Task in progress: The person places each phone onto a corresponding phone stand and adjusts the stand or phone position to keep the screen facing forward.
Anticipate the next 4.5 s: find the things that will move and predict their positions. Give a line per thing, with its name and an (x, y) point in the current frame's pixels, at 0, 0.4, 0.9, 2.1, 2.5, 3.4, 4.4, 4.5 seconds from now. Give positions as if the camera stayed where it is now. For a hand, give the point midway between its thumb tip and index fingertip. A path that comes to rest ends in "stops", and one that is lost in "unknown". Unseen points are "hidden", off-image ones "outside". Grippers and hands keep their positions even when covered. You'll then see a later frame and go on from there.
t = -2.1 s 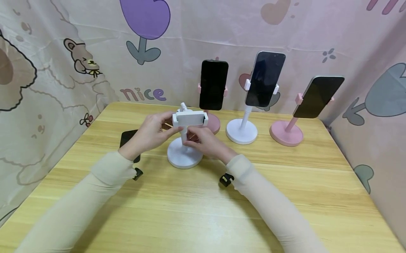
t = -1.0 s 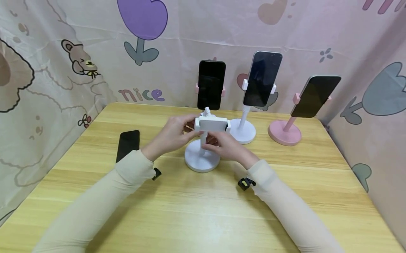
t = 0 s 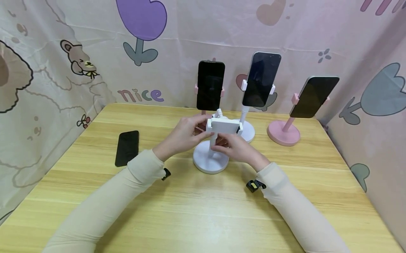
left hand: (210, 127) (210, 127) (210, 129) (180, 129) (159, 129) (116, 133) (115, 138) (116, 137)
right hand: (208, 146) (209, 147) (209, 148) (198, 165) (175, 168) (156, 160) (156, 154) (155, 154)

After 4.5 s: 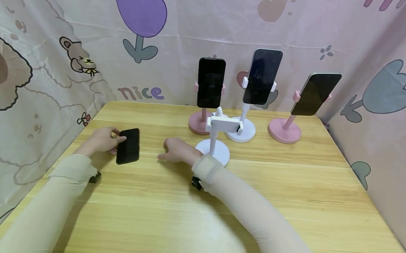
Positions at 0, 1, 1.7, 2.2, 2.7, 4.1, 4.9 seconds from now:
black smartphone: (128, 146) (145, 150) (157, 154) (158, 155) (159, 161) (155, 159) (151, 151)
left hand: (116, 135) (137, 139) (148, 143) (147, 146) (147, 148) (142, 147) (140, 144)
right hand: (156, 152) (155, 154) (153, 158) (154, 159) (152, 157) (152, 160) (147, 152)

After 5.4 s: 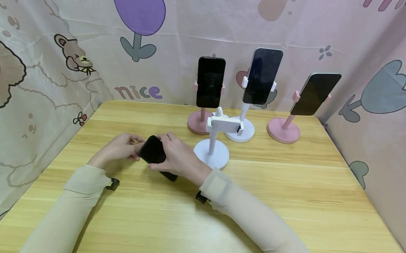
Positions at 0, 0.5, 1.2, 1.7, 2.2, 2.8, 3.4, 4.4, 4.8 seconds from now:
black smartphone: (156, 155) (157, 157) (156, 156) (155, 155) (161, 150) (172, 143) (197, 129) (233, 106) (237, 105)
left hand: (140, 145) (142, 144) (143, 136) (145, 141) (150, 141) (158, 139) (174, 137) (199, 130) (206, 129)
right hand: (147, 152) (148, 154) (146, 153) (145, 154) (152, 145) (164, 138) (192, 119) (234, 97) (240, 95)

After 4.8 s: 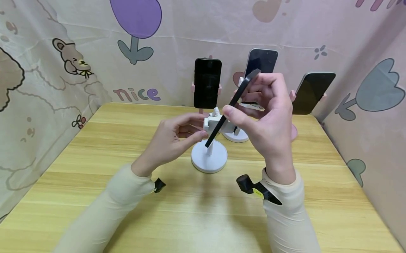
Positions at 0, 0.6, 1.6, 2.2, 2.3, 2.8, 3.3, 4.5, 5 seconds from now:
black smartphone: (232, 105) (233, 104) (248, 97) (253, 99) (253, 100) (249, 100) (248, 100) (240, 105) (237, 102)
right hand: (235, 95) (238, 90) (249, 83) (254, 86) (253, 86) (248, 86) (245, 86) (234, 92) (228, 90)

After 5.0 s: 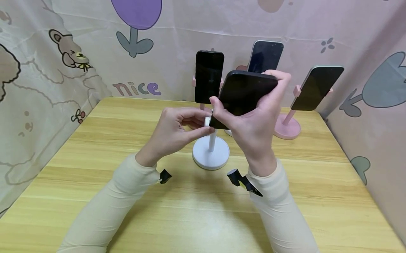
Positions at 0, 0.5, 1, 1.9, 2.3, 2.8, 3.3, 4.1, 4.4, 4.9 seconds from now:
black smartphone: (241, 97) (238, 98) (240, 99) (235, 106) (237, 106) (236, 110) (233, 114) (230, 120) stops
right hand: (232, 84) (228, 84) (229, 86) (225, 93) (229, 95) (240, 92) (237, 99) (232, 107) (231, 107) (228, 102)

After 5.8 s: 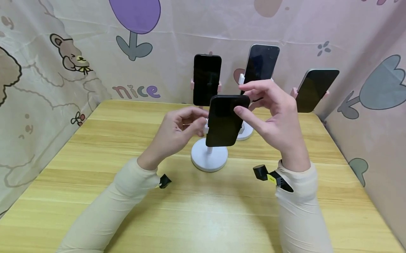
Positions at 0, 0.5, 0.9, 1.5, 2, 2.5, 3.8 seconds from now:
white phone stand: (209, 151) (209, 151) (209, 151) (209, 151) (210, 151) (206, 152) (179, 145)
black smartphone: (226, 121) (226, 121) (226, 121) (227, 121) (226, 121) (217, 122) (172, 112)
left hand: (204, 120) (202, 116) (203, 121) (208, 126) (207, 126) (201, 130) (163, 126)
right hand: (237, 99) (247, 96) (249, 100) (248, 108) (242, 117) (232, 126) (222, 137)

